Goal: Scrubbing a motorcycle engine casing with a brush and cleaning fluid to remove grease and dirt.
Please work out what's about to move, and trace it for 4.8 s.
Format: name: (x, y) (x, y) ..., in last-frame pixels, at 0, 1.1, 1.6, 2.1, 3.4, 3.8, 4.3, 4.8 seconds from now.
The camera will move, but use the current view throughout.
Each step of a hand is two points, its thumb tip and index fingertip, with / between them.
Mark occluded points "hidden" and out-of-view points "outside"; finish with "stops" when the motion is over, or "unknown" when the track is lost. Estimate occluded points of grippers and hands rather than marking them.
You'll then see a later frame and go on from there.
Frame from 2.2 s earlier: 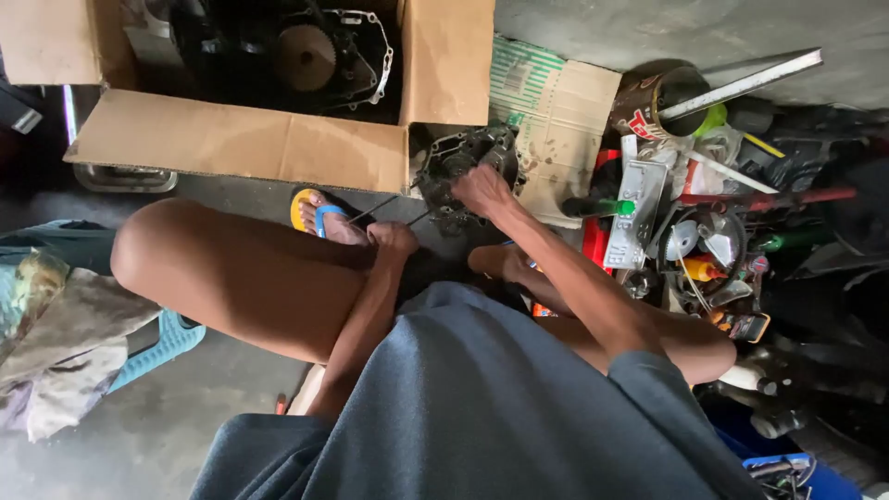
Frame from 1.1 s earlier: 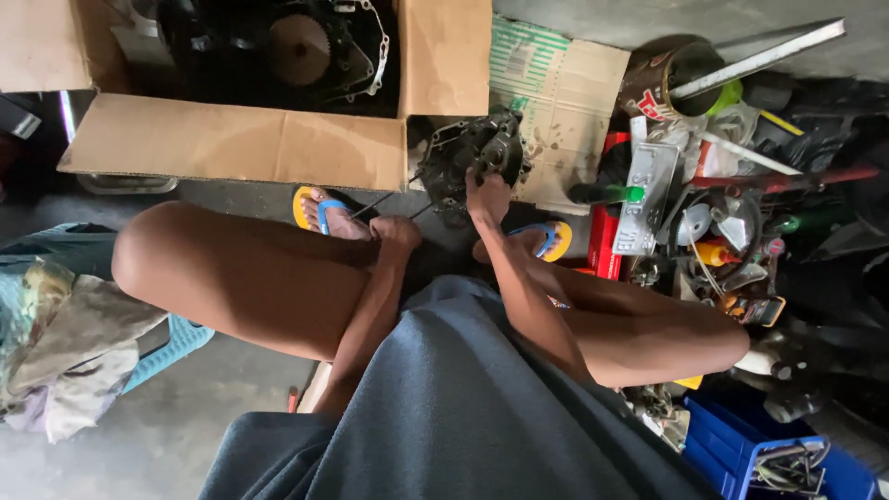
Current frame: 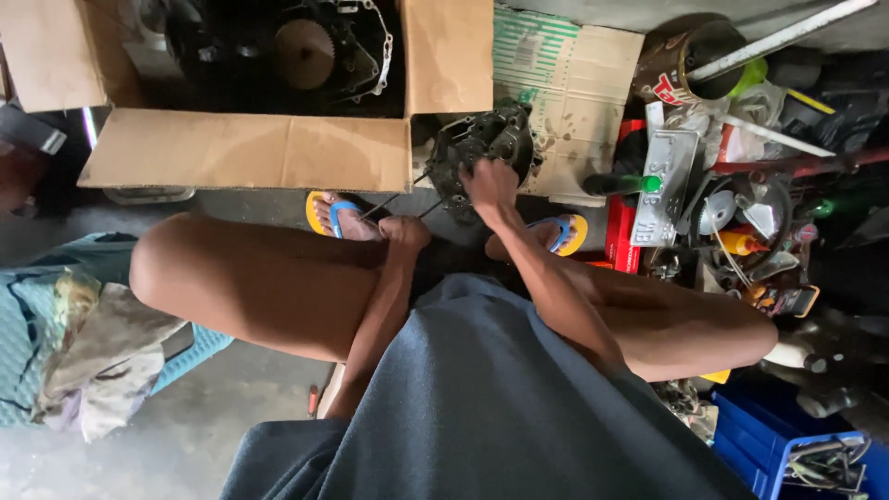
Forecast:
small cleaning brush: (468, 162) (471, 172) (483, 191) (475, 185) (495, 184) (479, 188) (483, 180) (514, 154)
right hand: (458, 171)/(478, 188) (469, 173)/(486, 184) (481, 188)/(499, 201) (470, 188)/(490, 200) (490, 198)/(514, 201) (480, 198)/(497, 196) (489, 187)/(511, 185) (512, 172)/(538, 171)

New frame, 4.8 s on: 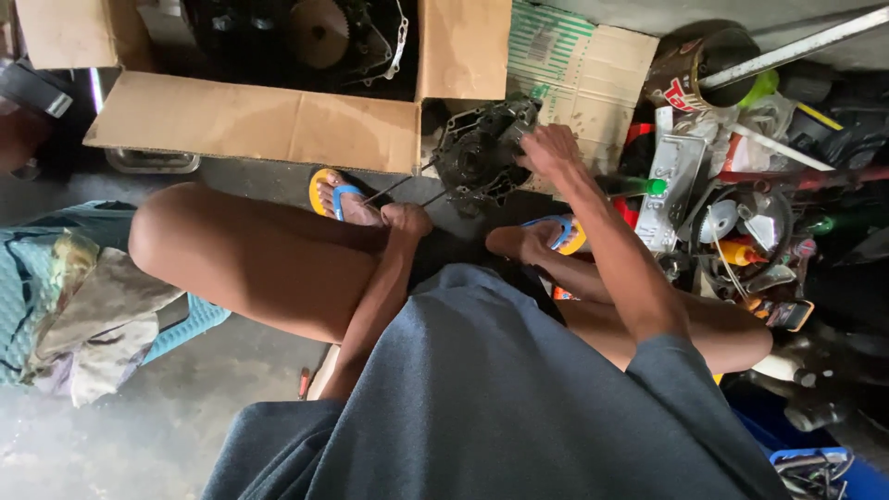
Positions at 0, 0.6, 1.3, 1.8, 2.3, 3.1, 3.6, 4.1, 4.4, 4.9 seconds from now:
small cleaning brush: (518, 142) (516, 135) (528, 146) (521, 151) (514, 155) (521, 137) (529, 146) (495, 150) (510, 140) (513, 157)
right hand: (516, 160)/(542, 159) (526, 147)/(539, 150) (519, 156)/(546, 160) (517, 147)/(532, 166) (517, 155)/(542, 169) (517, 138)/(525, 158) (528, 150)/(544, 167) (493, 162)/(503, 160) (514, 152)/(521, 152) (513, 166)/(527, 168)

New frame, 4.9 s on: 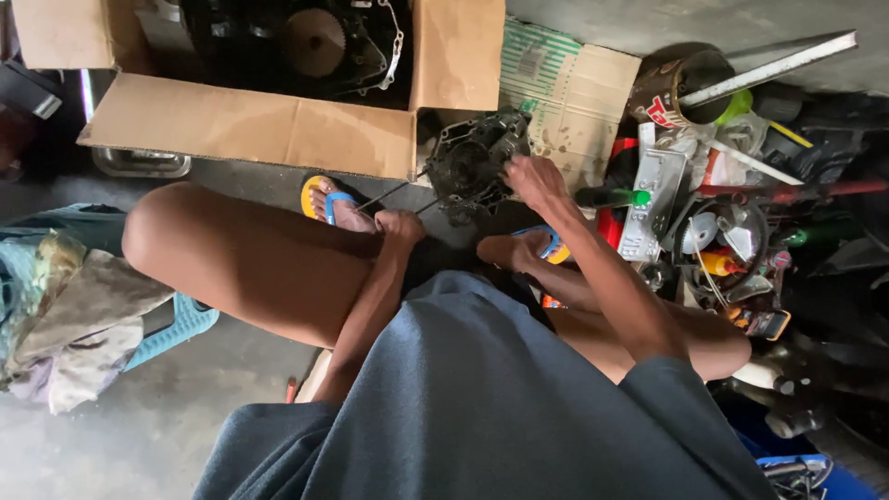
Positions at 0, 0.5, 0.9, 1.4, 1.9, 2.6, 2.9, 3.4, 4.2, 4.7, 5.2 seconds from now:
small cleaning brush: (504, 167) (490, 147) (506, 150) (505, 163) (491, 151) (502, 156) (511, 168) (505, 145) (487, 187) (480, 191) (477, 186)
right hand: (505, 175)/(518, 177) (492, 157)/(491, 148) (508, 171)/(518, 178) (501, 175)/(509, 179) (490, 169)/(500, 168) (500, 169)/(511, 177) (511, 179)/(519, 181) (512, 160)/(520, 166) (492, 191)/(509, 198) (490, 194)/(505, 200) (487, 195)/(497, 200)

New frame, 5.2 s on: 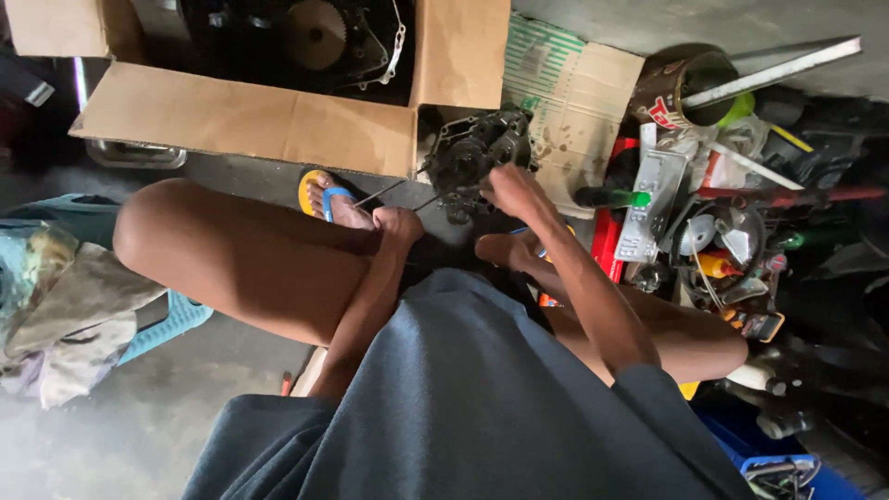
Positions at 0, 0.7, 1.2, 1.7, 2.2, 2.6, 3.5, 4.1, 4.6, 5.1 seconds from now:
small cleaning brush: (475, 187) (473, 170) (460, 157) (462, 179) (474, 196) (459, 167) (490, 140) (526, 135) (483, 129) (452, 164)
right hand: (486, 196)/(496, 201) (472, 184)/(480, 192) (459, 172)/(467, 184) (467, 191)/(465, 178) (481, 196)/(485, 190) (463, 181)/(469, 186) (489, 143)/(495, 151) (532, 134)/(532, 142) (478, 148)/(482, 151) (449, 174)/(466, 189)

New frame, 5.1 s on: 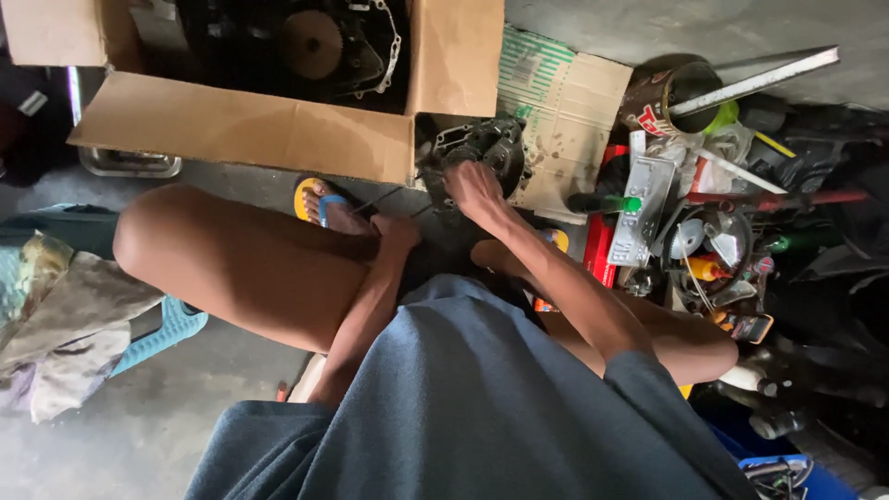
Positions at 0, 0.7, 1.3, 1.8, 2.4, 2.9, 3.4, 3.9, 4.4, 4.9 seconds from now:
small cleaning brush: (449, 168) (481, 146) (507, 133) (543, 135) (532, 154) (529, 174) (507, 206) (492, 213) (490, 212) (458, 214)
right hand: (446, 178)/(463, 192) (472, 150)/(481, 154) (503, 131)/(509, 142) (557, 141)/(558, 150) (537, 152)/(537, 167) (542, 183)/(545, 195) (513, 215)/(523, 222) (493, 228)/(500, 240) (493, 226)/(499, 235) (459, 226)/(465, 233)

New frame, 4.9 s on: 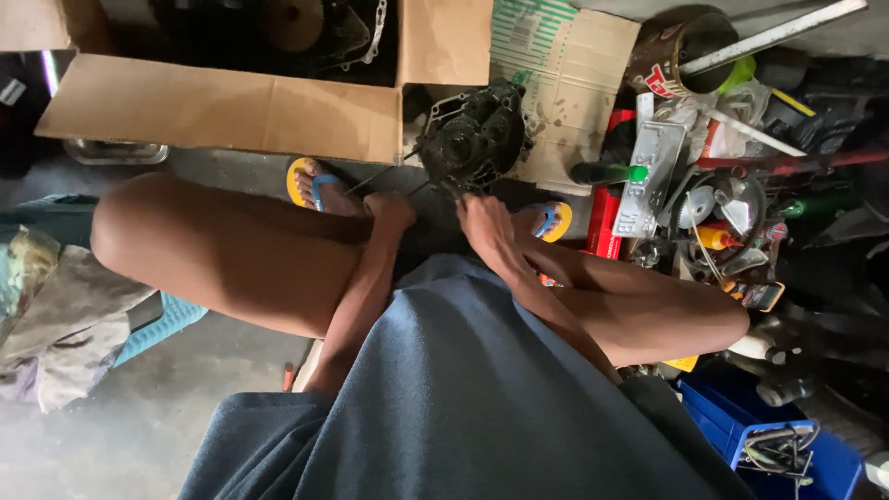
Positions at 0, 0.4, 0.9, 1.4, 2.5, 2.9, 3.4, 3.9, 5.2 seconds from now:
small cleaning brush: (458, 192) (473, 187) (518, 174) (502, 174) (519, 188) (522, 183) (527, 177) (501, 208) (478, 210)
right hand: (460, 204)/(466, 212) (471, 188)/(475, 191) (530, 164)/(532, 174) (503, 184)/(512, 193) (526, 193)/(532, 197) (532, 185)/(540, 197) (533, 179)/(544, 188) (503, 220)/(512, 224) (479, 232)/(483, 224)

